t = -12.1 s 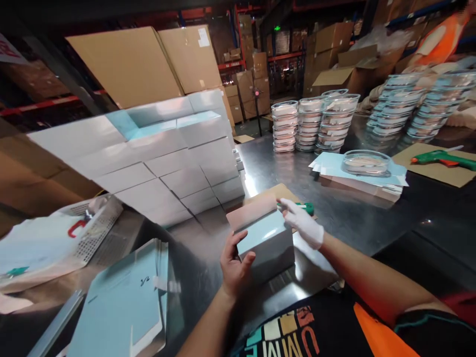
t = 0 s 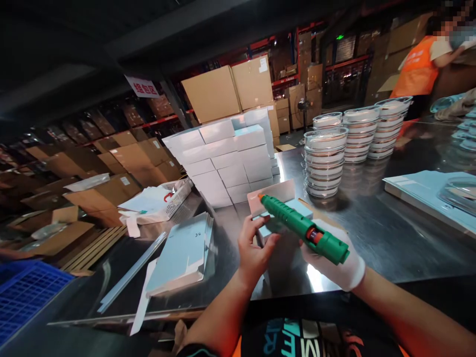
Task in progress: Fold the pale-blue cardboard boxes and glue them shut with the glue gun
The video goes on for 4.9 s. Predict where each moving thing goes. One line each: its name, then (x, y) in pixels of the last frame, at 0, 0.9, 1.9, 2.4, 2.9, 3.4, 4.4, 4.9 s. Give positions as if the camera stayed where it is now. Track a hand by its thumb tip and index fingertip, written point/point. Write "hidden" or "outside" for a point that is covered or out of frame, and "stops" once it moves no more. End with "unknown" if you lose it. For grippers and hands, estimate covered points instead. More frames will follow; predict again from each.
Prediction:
green glue gun: (301, 226) hidden (328, 230) stops
pale-blue cardboard box: (281, 226) (294, 240) (279, 231) (272, 209) (278, 214) (283, 219) (285, 234) (287, 242)
oval glass container with lid: (325, 137) (325, 137) (325, 137) (332, 127) (359, 125) (367, 160) (296, 190) (284, 227)
oval glass container with lid: (325, 150) (325, 150) (325, 150) (325, 150) (353, 142) (384, 207) stops
stack of oval glass containers: (324, 166) (324, 166) (324, 166) (324, 166) (355, 164) (379, 230) stops
left hand: (277, 233)/(269, 220) (275, 230)/(274, 219) (262, 221)/(250, 191) (259, 227)/(251, 217) (264, 232)/(254, 220) (268, 238)/(257, 222) unknown

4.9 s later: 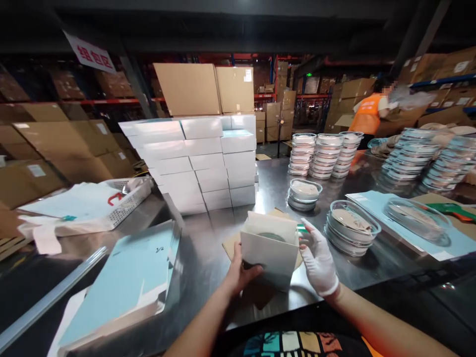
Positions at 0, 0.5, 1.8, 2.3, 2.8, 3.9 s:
green glue gun: (301, 230) (301, 230) (265, 240) (285, 219) (276, 228) (276, 228)
pale-blue cardboard box: (270, 252) (263, 259) (249, 245) (249, 243) (250, 242) hidden
left hand: (264, 266)/(247, 235) (254, 266)/(249, 254) (251, 245)/(242, 233) (248, 243)/(239, 232) (240, 241)/(237, 231) (227, 246)/(218, 218)

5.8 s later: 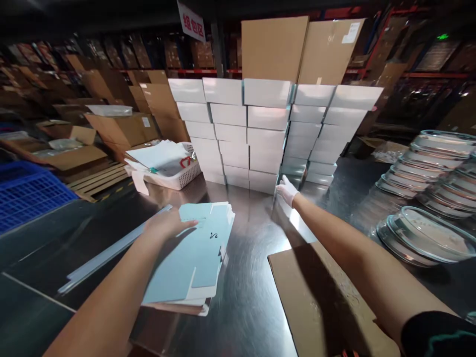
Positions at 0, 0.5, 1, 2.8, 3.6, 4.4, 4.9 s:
green glue gun: hidden hidden hidden outside (435, 351) outside outside
pale-blue cardboard box: (290, 184) (343, 184) hidden hidden hidden hidden hidden
pale-blue cardboard box: hidden (222, 247) outside hidden hidden hidden outside
oval glass container with lid: (435, 235) (435, 235) (435, 235) (435, 235) (435, 235) (435, 235) outside
right hand: (273, 187)/(278, 175) (333, 266)/(316, 242) outside/(388, 287) outside (429, 307)/(424, 335) outside outside

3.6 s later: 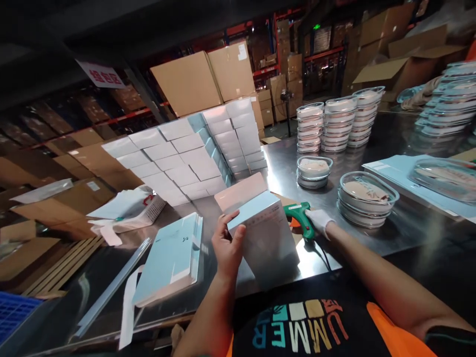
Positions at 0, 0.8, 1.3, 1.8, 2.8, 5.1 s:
pale-blue cardboard box: (260, 230) (271, 233) (319, 213) (358, 197) (262, 227) (266, 236)
oval glass container with lid: (367, 190) (367, 190) (361, 192) (326, 201) (260, 217) hidden
left hand: (243, 222)/(238, 212) (254, 224)/(251, 219) unknown
right hand: (300, 199)/(301, 213) (280, 222)/(271, 220) (355, 203)/(360, 193) (350, 199)/(354, 201) (281, 222)/(282, 195) unknown

